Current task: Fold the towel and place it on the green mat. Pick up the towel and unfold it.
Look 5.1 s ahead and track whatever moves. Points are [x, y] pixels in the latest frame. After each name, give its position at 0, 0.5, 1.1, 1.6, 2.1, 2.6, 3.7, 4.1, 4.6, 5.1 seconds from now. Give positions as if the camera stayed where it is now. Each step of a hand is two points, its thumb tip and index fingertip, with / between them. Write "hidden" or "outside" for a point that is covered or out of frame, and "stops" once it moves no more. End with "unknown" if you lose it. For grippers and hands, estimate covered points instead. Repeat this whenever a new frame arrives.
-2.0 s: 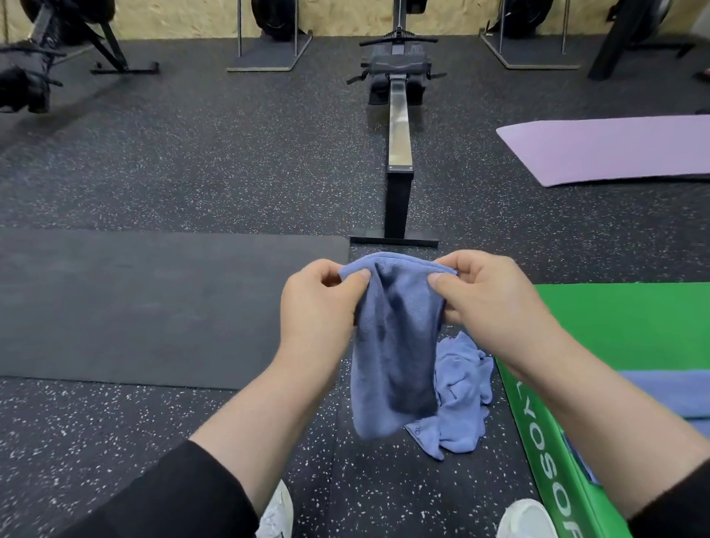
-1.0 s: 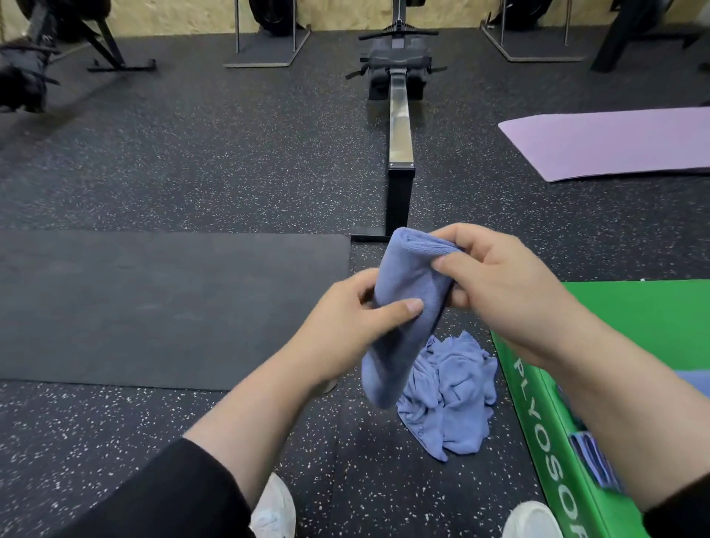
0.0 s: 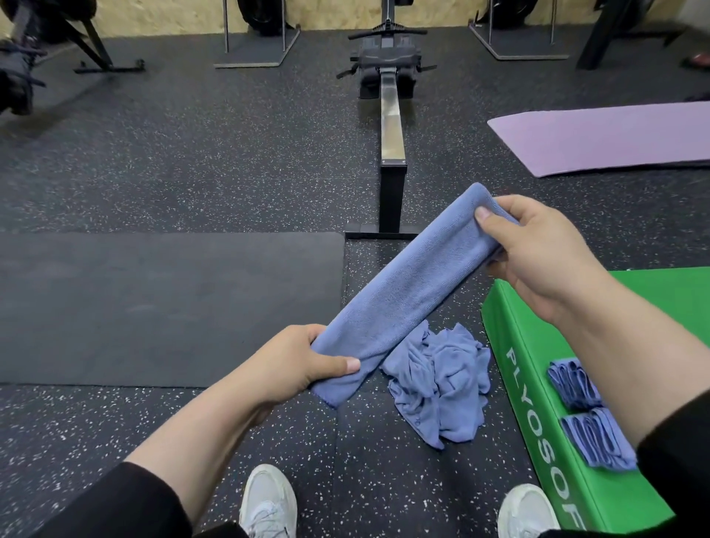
blue towel: [408, 291] [544, 306] outside outside [672, 359] stops
blue towel: hidden hidden hidden hidden hidden hidden [404, 316] [446, 274] [437, 348] [435, 305]
left hand: [359, 367]/[350, 358] [436, 342]/[423, 337] [626, 374]/[616, 366] [615, 387]/[604, 359] [624, 368]/[614, 344] [434, 318]/[425, 307] [379, 318]/[372, 306] [428, 291]/[405, 251] [443, 317]/[446, 303] [433, 276]/[431, 289]
right hand: [477, 209]/[469, 212] [626, 244]/[630, 251] outside outside outside [475, 317]/[475, 309] [421, 297]/[426, 302] [463, 227]/[484, 251] [449, 231]/[467, 257] [430, 240]/[443, 267]

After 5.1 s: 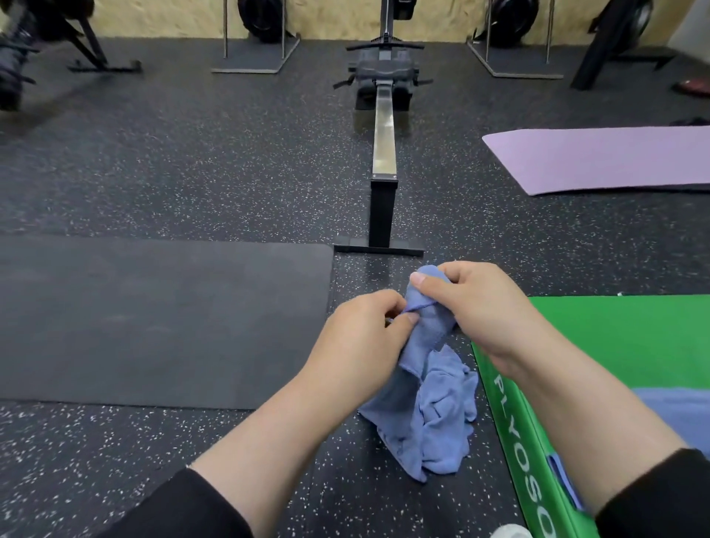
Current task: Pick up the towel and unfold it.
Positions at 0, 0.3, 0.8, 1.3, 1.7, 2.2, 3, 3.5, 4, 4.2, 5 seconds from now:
blue towel: [413, 344] [386, 352] [405, 366] [382, 345] [383, 333] [396, 351] [387, 359] [390, 359] [373, 361] [371, 357] [356, 353]
left hand: [412, 313]/[410, 327] [380, 282]/[377, 311] [400, 307]/[398, 266] [381, 277]/[379, 257] [343, 229]/[343, 261] [395, 284]/[400, 264] [382, 291]/[373, 298] [382, 295]/[385, 262] [367, 292]/[373, 265] [358, 280]/[348, 293] [334, 278]/[310, 311]
right hand: [409, 274]/[424, 301] [402, 294]/[395, 293] [396, 293]/[394, 297] [409, 272]/[393, 278] [383, 301]/[393, 314] [391, 289]/[373, 295] [387, 290]/[374, 296] [386, 294]/[384, 304] [389, 294]/[389, 301] [387, 294]/[389, 302] [407, 275]/[417, 300]

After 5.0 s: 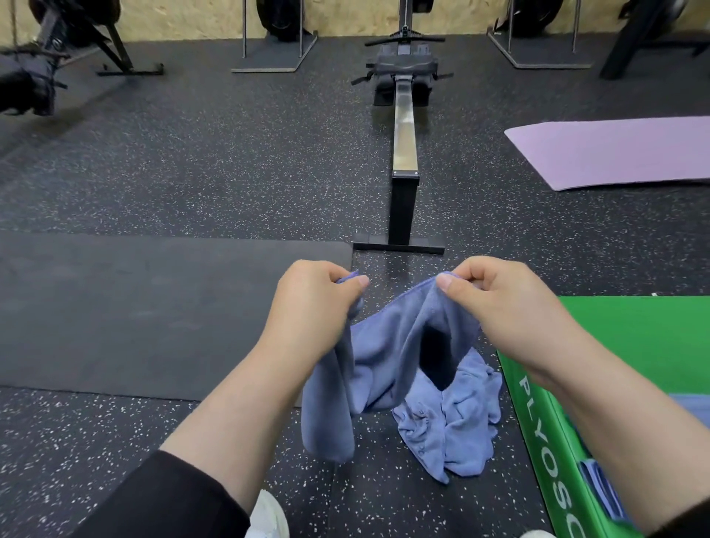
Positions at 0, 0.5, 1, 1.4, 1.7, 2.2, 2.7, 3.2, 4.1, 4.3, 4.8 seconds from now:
blue towel: [386, 353] [394, 349] [409, 291] [411, 352] [415, 373] [409, 366] [408, 366] [402, 400] [366, 392] [354, 430] [418, 366]
left hand: [362, 277]/[339, 310] [378, 268]/[370, 298] [425, 308]/[422, 324] [359, 283]/[372, 272] [389, 314]/[403, 294] [371, 327]/[364, 349] [251, 345]/[264, 349] [269, 347]/[280, 347] [381, 298]/[387, 320] [436, 314]/[422, 328] [355, 380]/[336, 388]
right hand: [439, 274]/[449, 299] [418, 297]/[406, 316] [416, 276]/[393, 294] [431, 299]/[405, 303] [438, 295]/[411, 304] [489, 269]/[460, 274] [515, 296]/[494, 296] [537, 324]/[518, 330] [442, 365]/[451, 296] [389, 356]/[395, 339] [445, 263]/[447, 284]

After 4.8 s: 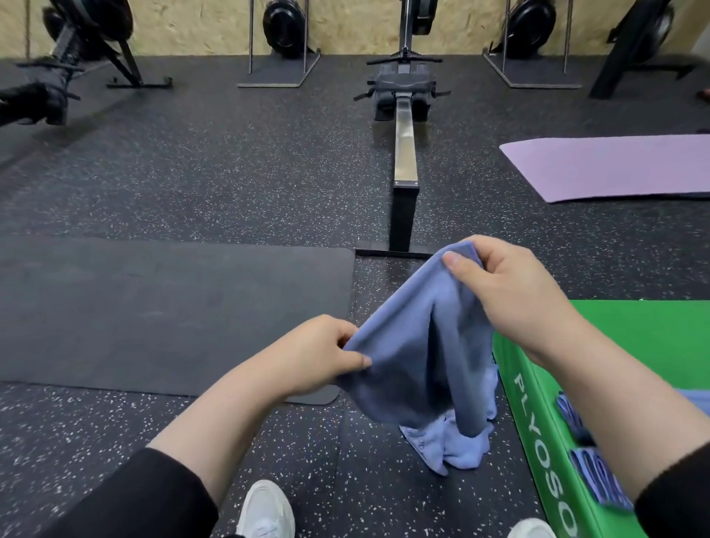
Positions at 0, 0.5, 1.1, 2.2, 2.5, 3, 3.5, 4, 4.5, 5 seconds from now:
blue towel: [422, 344] [388, 328] [393, 327] [392, 310] [383, 305] [387, 305] [388, 346] [386, 292] [414, 358] [402, 350]
left hand: [366, 359]/[350, 365] [273, 287]/[279, 299] [298, 272]/[301, 285] [420, 324]/[411, 318] [397, 308]/[400, 315] [405, 305]/[402, 308] [375, 297]/[376, 304] [397, 316]/[413, 317] [371, 332]/[365, 333] [371, 317]/[350, 320]
right hand: [445, 255]/[447, 273] [488, 259]/[477, 268] [492, 280]/[480, 292] [409, 303]/[387, 314] [406, 304]/[383, 300] [404, 305]/[381, 302] [412, 310]/[386, 305] [406, 298]/[393, 297] [437, 310]/[422, 315] [465, 305]/[447, 306]

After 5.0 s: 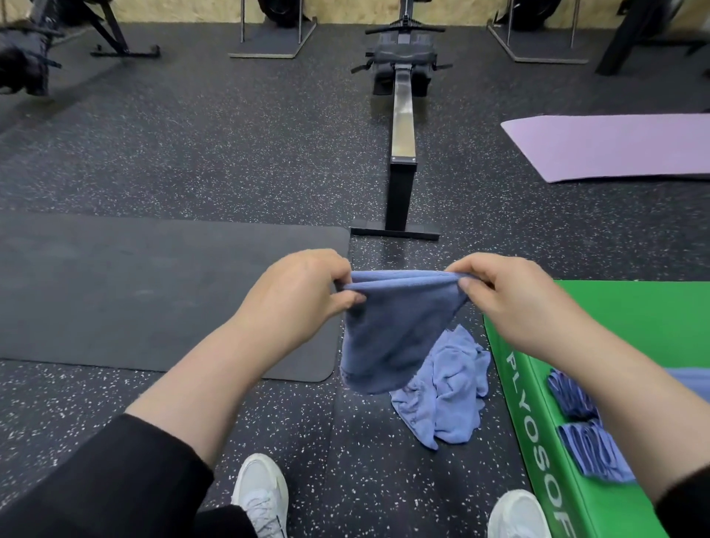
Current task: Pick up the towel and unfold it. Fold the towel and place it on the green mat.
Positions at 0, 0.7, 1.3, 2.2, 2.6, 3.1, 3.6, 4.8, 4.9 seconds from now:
blue towel: [394, 325] [392, 313] [396, 310] [419, 294] [416, 309] [400, 309] [445, 302] outside outside
left hand: [362, 292]/[340, 295] [353, 260]/[355, 268] [386, 265]/[374, 274] [421, 272]/[409, 282] [432, 324]/[413, 316] [356, 375]/[340, 359] [367, 349]/[364, 336] [659, 443]/[640, 428] [654, 443]/[629, 421]
right hand: [459, 280]/[441, 281] [423, 264]/[424, 254] [413, 263]/[434, 290] [424, 254]/[416, 248] [454, 232]/[447, 232] [474, 229]/[461, 235] [552, 240]/[541, 244] outside outside

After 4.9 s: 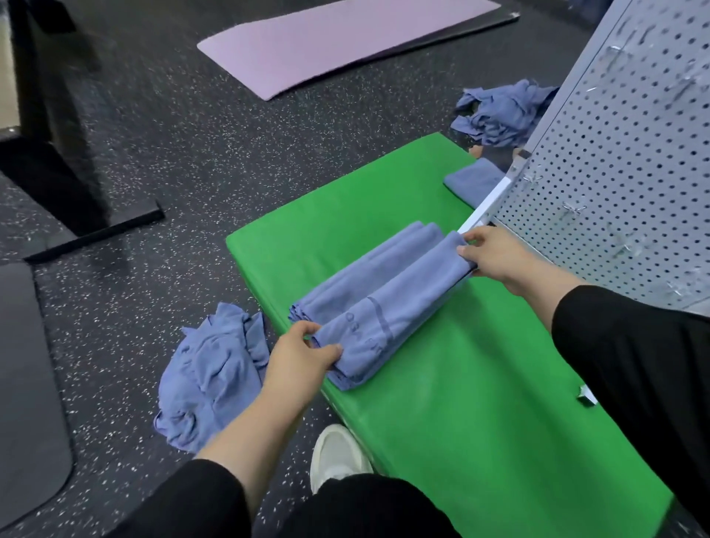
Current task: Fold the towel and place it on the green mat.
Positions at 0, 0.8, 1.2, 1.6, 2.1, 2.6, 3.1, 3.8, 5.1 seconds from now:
blue towel: [394, 307] [349, 324] stops
blue towel with printed logo: hidden hidden hidden [172, 411] [180, 400] [149, 410] outside outside outside
left hand: [344, 348]/[328, 336] [294, 322]/[292, 314] [107, 371]/[104, 372] [83, 419]/[82, 418] [114, 416]/[114, 412] [89, 409]/[94, 401] outside outside outside
right hand: [458, 252]/[459, 245] [399, 244]/[401, 243] [183, 330]/[191, 314] [184, 372]/[192, 355] [179, 408]/[194, 392] [155, 371]/[151, 370] outside outside outside

